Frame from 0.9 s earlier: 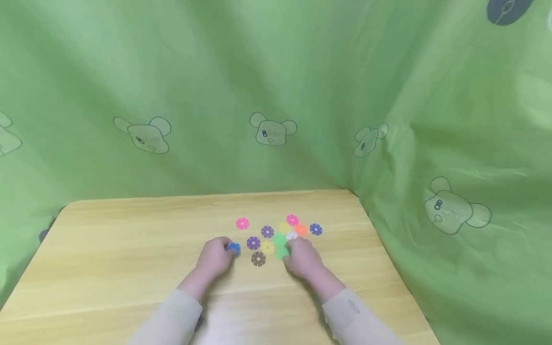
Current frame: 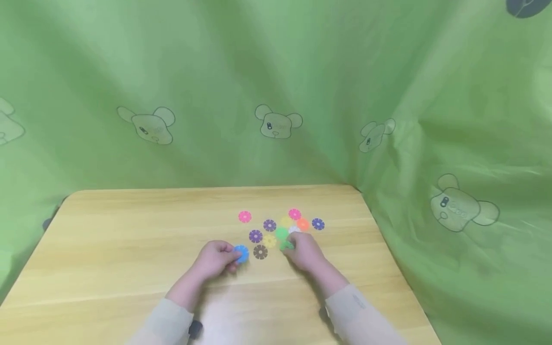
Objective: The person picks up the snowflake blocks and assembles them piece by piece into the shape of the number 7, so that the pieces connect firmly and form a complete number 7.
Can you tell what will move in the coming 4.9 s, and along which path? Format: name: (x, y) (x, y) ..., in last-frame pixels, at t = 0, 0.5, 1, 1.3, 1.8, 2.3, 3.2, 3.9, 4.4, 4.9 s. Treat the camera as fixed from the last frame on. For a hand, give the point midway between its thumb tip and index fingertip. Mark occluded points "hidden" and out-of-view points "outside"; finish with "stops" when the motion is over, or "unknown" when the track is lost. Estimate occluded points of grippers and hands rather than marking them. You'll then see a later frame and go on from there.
blue snowflake block: (241, 254) (246, 250) (248, 250) (249, 250) (249, 254) (250, 254) (232, 242) (229, 243) (230, 245) (231, 248)
green snowflake block: (286, 245) (263, 245) (262, 246) (261, 246) (260, 251) (258, 251) (249, 237) (245, 238) (246, 240) (248, 242)
blue snowflake block: hidden (308, 238) (308, 238) (308, 238) (308, 238) (308, 238) (305, 235) (307, 237) (297, 240) (283, 237)
left hand: (253, 254) (257, 250) (260, 249) (260, 250) (262, 254) (265, 246) (260, 238) stops
right hand: (297, 248) (279, 244) (276, 246) (275, 248) (274, 252) (273, 252) (317, 237) (319, 238) (311, 235) (298, 233)

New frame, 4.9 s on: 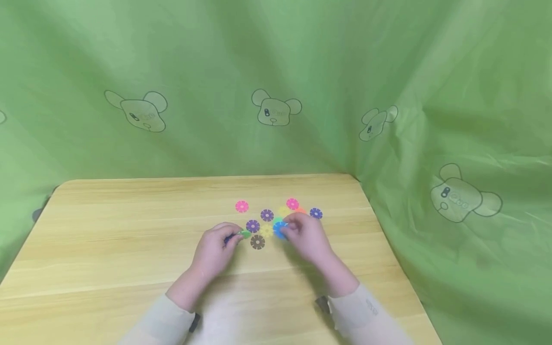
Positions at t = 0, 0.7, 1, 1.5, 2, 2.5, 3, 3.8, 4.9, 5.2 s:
green snowflake block: (245, 234) (249, 235) (249, 235) (249, 236) (251, 237) (253, 242) (246, 241) (242, 242) stops
blue snowflake block: (281, 229) (268, 232) (265, 234) (262, 235) (264, 236) (262, 240) (256, 241) (253, 241) stops
left hand: (257, 232) (260, 234) (261, 234) (263, 236) (265, 239) (266, 241) (264, 240) stops
right hand: (296, 224) (283, 227) (280, 228) (278, 230) (280, 232) (278, 235) (288, 225) (330, 208) stops

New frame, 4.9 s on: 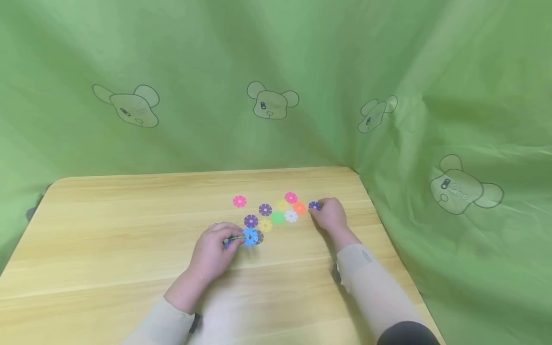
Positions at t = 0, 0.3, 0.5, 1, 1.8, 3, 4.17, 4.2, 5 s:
dark blue snowflake block: (315, 206) (315, 205) (316, 206) (307, 209) (283, 220) (263, 233) (255, 238) stops
right hand: (328, 205) (328, 205) (329, 206) (321, 206) (299, 217) (280, 232) (273, 238) stops

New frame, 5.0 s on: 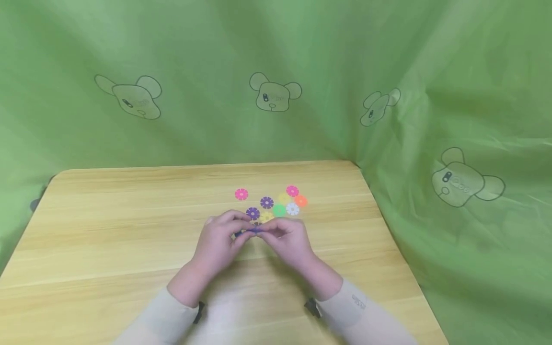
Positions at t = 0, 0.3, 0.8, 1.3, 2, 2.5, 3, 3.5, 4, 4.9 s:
dark blue snowflake block: (254, 230) (243, 228) stops
left hand: (270, 230) (263, 229) (261, 230) stops
right hand: (271, 231) (287, 218) (318, 191) (318, 193) (315, 198) (315, 199) (316, 199) (319, 198) (320, 197) (310, 197)

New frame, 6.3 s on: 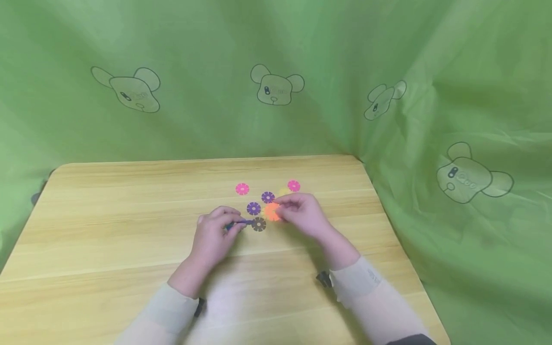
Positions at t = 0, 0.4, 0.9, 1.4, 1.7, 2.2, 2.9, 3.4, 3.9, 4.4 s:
blue snowflake block: hidden hidden hidden hidden hidden hidden (238, 268) (247, 281) (257, 276) (255, 276)
blue snowflake block: hidden hidden hidden hidden hidden hidden (250, 242) (255, 254) stops
dark blue snowflake block: (246, 222) (246, 222) (247, 224) (247, 223) (247, 224) (248, 228) (258, 237) (260, 243) (259, 238) (256, 237)
orange snowflake block: (273, 212) (266, 220) (263, 222) (261, 223) (262, 223) (259, 225) (265, 225) (263, 231) (258, 225) (255, 223)
left hand: (258, 221) (260, 222) (261, 222) (261, 222) (263, 223) (263, 226) (277, 229) (279, 236) (273, 226) (267, 221)
right hand: (290, 206) (282, 214) (280, 216) (280, 216) (279, 218) (276, 219) (281, 217) (279, 219) (278, 222) (281, 215)

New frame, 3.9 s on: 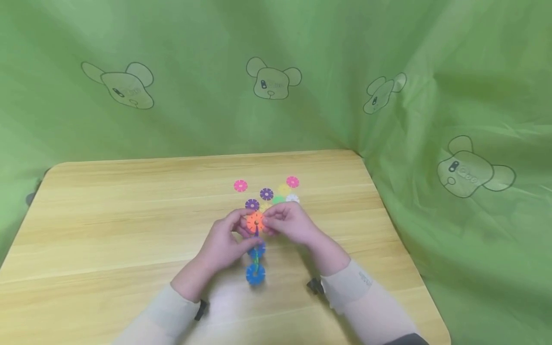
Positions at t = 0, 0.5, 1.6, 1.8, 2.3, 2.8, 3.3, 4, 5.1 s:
blue snowflake block: (257, 249) (253, 247) (247, 245) (246, 245) (247, 244) (247, 245) (247, 244) (248, 242) (246, 239)
dark blue snowflake block: (257, 236) (254, 235) (247, 233) (247, 233) (246, 232) (247, 232) (247, 232) (246, 229) (243, 227)
orange snowflake block: (256, 222) (253, 221) (246, 220) (246, 220) (246, 219) (246, 219) (246, 218) (245, 217) (242, 213)
pink snowflake block: (292, 182) (292, 182) (292, 181) (292, 181) (293, 180) (294, 183) (287, 183) (268, 205) (257, 210)
left hand: (271, 223) (266, 219) (258, 217) (257, 217) (257, 217) (258, 217) (257, 216) (256, 214) (253, 211)
right hand: (277, 219) (280, 212) (306, 179) (306, 179) (307, 179) (311, 179) (302, 181) (286, 203) (276, 210)

